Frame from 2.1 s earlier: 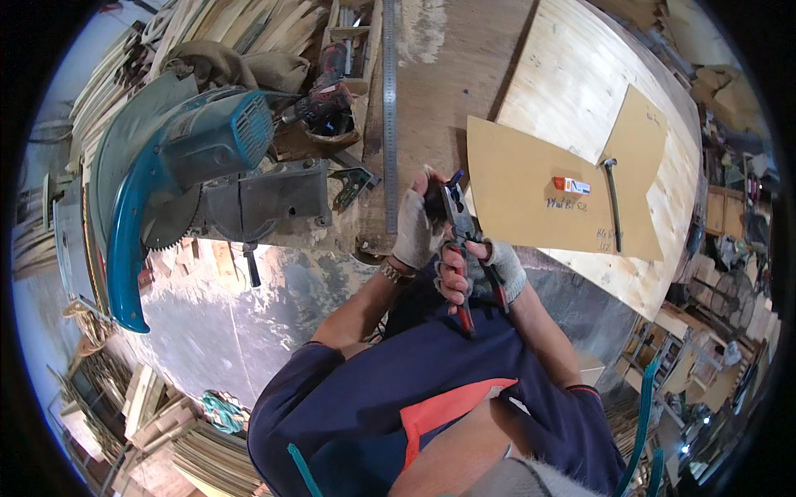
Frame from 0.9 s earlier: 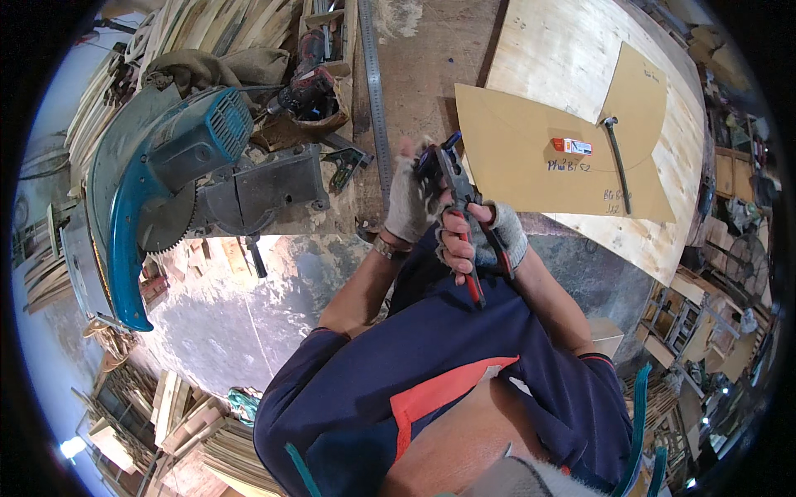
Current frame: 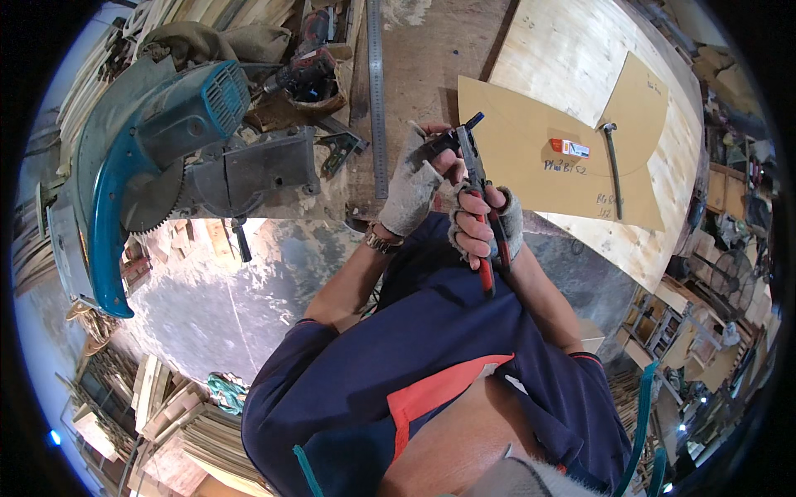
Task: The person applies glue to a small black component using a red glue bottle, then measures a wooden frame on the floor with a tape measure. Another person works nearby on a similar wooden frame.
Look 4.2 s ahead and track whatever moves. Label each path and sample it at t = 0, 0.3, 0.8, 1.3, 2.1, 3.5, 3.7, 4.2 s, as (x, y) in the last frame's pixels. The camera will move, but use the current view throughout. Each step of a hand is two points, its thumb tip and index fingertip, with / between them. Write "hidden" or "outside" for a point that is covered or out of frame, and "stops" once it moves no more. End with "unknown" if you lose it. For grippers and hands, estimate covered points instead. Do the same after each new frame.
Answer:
red-handled pliers: (480, 199) (480, 194) (455, 157) (438, 158) stops
small black component with blue label: (435, 148) (440, 142) (406, 132) (404, 126) (408, 147) hidden (517, 162) (517, 162)
orange and white glue box: (568, 148) (568, 148) (568, 148) (568, 148) (568, 148) (563, 199) (561, 199) (537, 181)
left hand: (431, 134)/(454, 135) (410, 125)/(448, 155) (387, 122)/(404, 145) (392, 130)/(400, 132) (412, 152)/(401, 146) (560, 195)/(562, 184) (551, 205)/(545, 198) (525, 206)/(516, 207)
right hand: (497, 180)/(487, 207) (499, 179)/(490, 205) (446, 166)/(456, 176) (426, 156)/(439, 167) (498, 183)/(499, 181) (553, 213)/(567, 192) (553, 205)/(568, 184) (547, 191)/(550, 165)

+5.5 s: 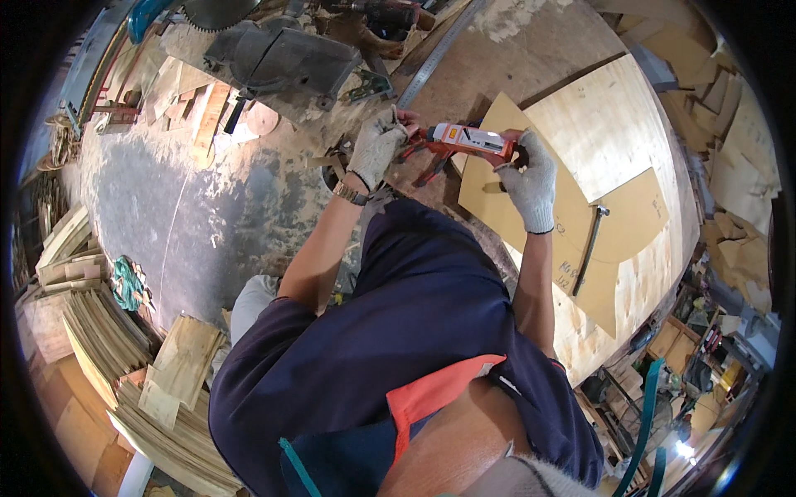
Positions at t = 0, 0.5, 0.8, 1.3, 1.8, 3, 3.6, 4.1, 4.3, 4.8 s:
orange and white glue box: (474, 142) (435, 163) (364, 190) hidden hidden hidden hidden hidden hidden hidden
grey glue bottle with red nozzle: (425, 133) (348, 108) (350, 121) (418, 144) (518, 161) (575, 312) (583, 313) (579, 309) (572, 308) (563, 312)
left hand: (412, 124)/(412, 119) (333, 102)/(332, 96) (326, 108)/(324, 103) (414, 116)/(411, 108) (492, 159)/(503, 148) (572, 316)/(581, 310) (582, 320)/(588, 308) (576, 315)/(587, 303) (568, 309)/(579, 306) (557, 315)/(568, 313)
right hand: (490, 158)/(503, 140) (465, 166)/(467, 157) (381, 193)/(386, 177) (404, 159)/(416, 138) (513, 154)/(525, 146) (519, 344)/(512, 335) (543, 312)/(540, 304) (562, 322)/(558, 327) (563, 323)/(560, 327) (565, 346)/(563, 338)

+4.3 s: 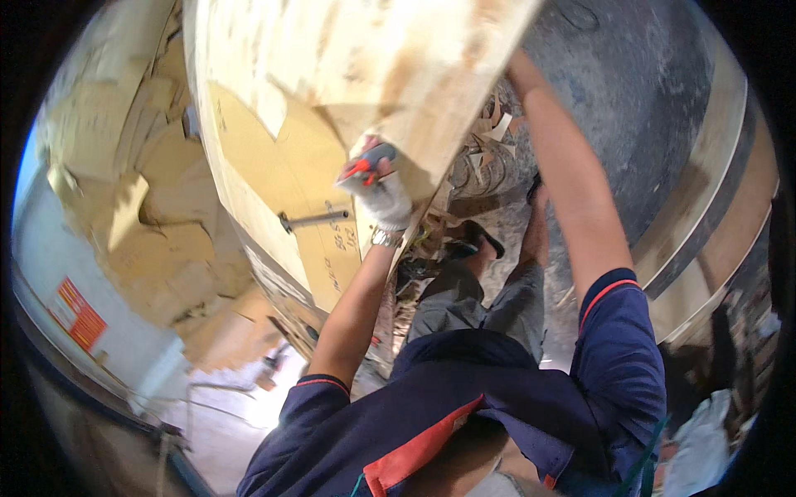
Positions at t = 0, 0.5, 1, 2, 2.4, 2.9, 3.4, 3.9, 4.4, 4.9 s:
grey glue bottle with red nozzle: (373, 159) (400, 150) (401, 144) (315, 386) (317, 392) (316, 388) (323, 395) (329, 388) (337, 386) (330, 394)
black-handled scissors: hidden hidden (544, 179) (306, 381) (306, 391) (305, 388) (303, 390) (318, 394) (357, 223) (308, 360)
left hand: (383, 157)/(358, 157) (415, 149)/(391, 142) (410, 143)/(381, 128) (306, 385)/(309, 378) (307, 393)/(312, 384) (308, 394)/(313, 382) (312, 398)/(320, 387) (321, 392)/(324, 383) (329, 395)/(337, 377) (322, 405)/(335, 382)
right hand: (465, 22)/(484, 9) outside (589, 187)/(581, 197) (322, 385)/(314, 368) (321, 394)/(309, 377) (318, 386)/(310, 374) (320, 399)/(309, 378) (328, 395)/(310, 382) (371, 234)/(371, 216) (343, 369)/(352, 362)

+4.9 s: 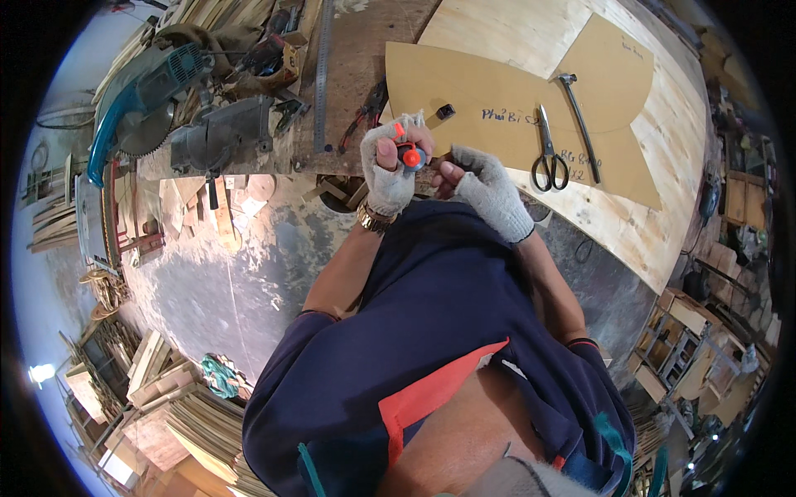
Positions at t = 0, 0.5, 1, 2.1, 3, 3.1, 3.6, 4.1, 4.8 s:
grey glue bottle with red nozzle: (414, 158) (409, 159) (411, 143) (397, 128) (395, 122) (394, 122) (388, 136) (415, 129) (507, 158)
black-handled scissors: (547, 154) (547, 154) (548, 150) (446, 152) (445, 141) (445, 141) (486, 114) (543, 149) (555, 156)
left hand: (374, 144)/(422, 154) (367, 141)/(421, 155) (380, 102)/(415, 136) (375, 133)/(364, 104) (369, 134)/(360, 98) (369, 135)/(360, 100) (366, 102)/(393, 118) (392, 89)/(423, 121) (503, 126)/(513, 136)
right hand: (444, 162)/(437, 167) (428, 159)/(415, 171) (537, 171)/(556, 165) (440, 192)/(484, 142) (440, 185)/(486, 133) (440, 185)/(483, 130) (470, 134)/(496, 133) (536, 160)/(545, 161) (521, 149)/(502, 149)

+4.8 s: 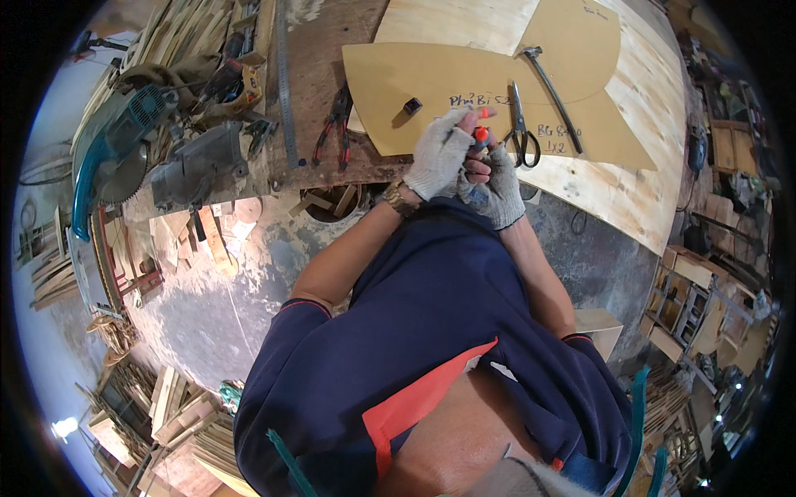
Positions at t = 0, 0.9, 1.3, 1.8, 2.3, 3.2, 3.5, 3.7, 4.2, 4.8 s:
small black component with blue label: (413, 107) (439, 101) (435, 96) (453, 95) (474, 90) (487, 72) (490, 67) (491, 63) (494, 58) (496, 55)
grey glue bottle with red nozzle: (480, 143) (496, 97) (489, 96) (518, 71) (522, 39) (548, 15) (554, 10) (558, 7) (566, 2) outside
left hand: (469, 112)/(483, 119) (447, 113)/(435, 95) (444, 109)/(432, 87) (462, 112)/(449, 86) (482, 107)/(464, 82) (496, 93)/(475, 61) (498, 87)/(478, 55) (498, 85)/(478, 53) (503, 80)/(483, 47) (504, 76)/(484, 45)
right hand: (494, 132)/(474, 135) (520, 92)/(502, 97) (509, 88)/(500, 89) (508, 69)/(515, 59) (502, 43)/(514, 32) (529, 9)/outside (538, 2)/outside outside outside outside

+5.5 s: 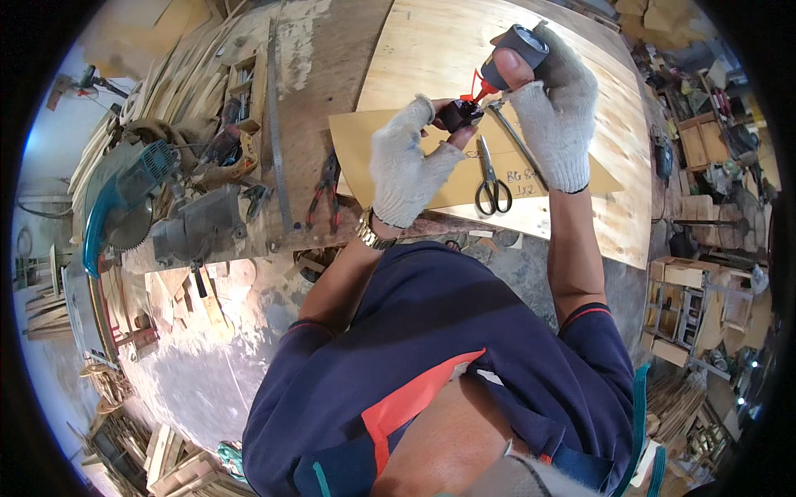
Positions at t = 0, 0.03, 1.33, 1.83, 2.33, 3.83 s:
small black component with blue label: (459, 114) (455, 115) (291, 193) (293, 158) (335, 94) (394, 105)
grey glue bottle with red nozzle: (512, 58) (508, 58) (313, 165) (357, 139) (419, 132) (459, 156)
left hand: (467, 132)/(448, 107) (467, 132)/(448, 107) (314, 207)/(281, 207) (304, 153)/(285, 157) (341, 102)/(330, 94) (398, 113)/(390, 105)
right hand: (494, 55)/(501, 40) (493, 55)/(500, 39) (310, 155)/(317, 165) (371, 128)/(359, 142) (437, 134)/(419, 137) (475, 164)/(453, 159)

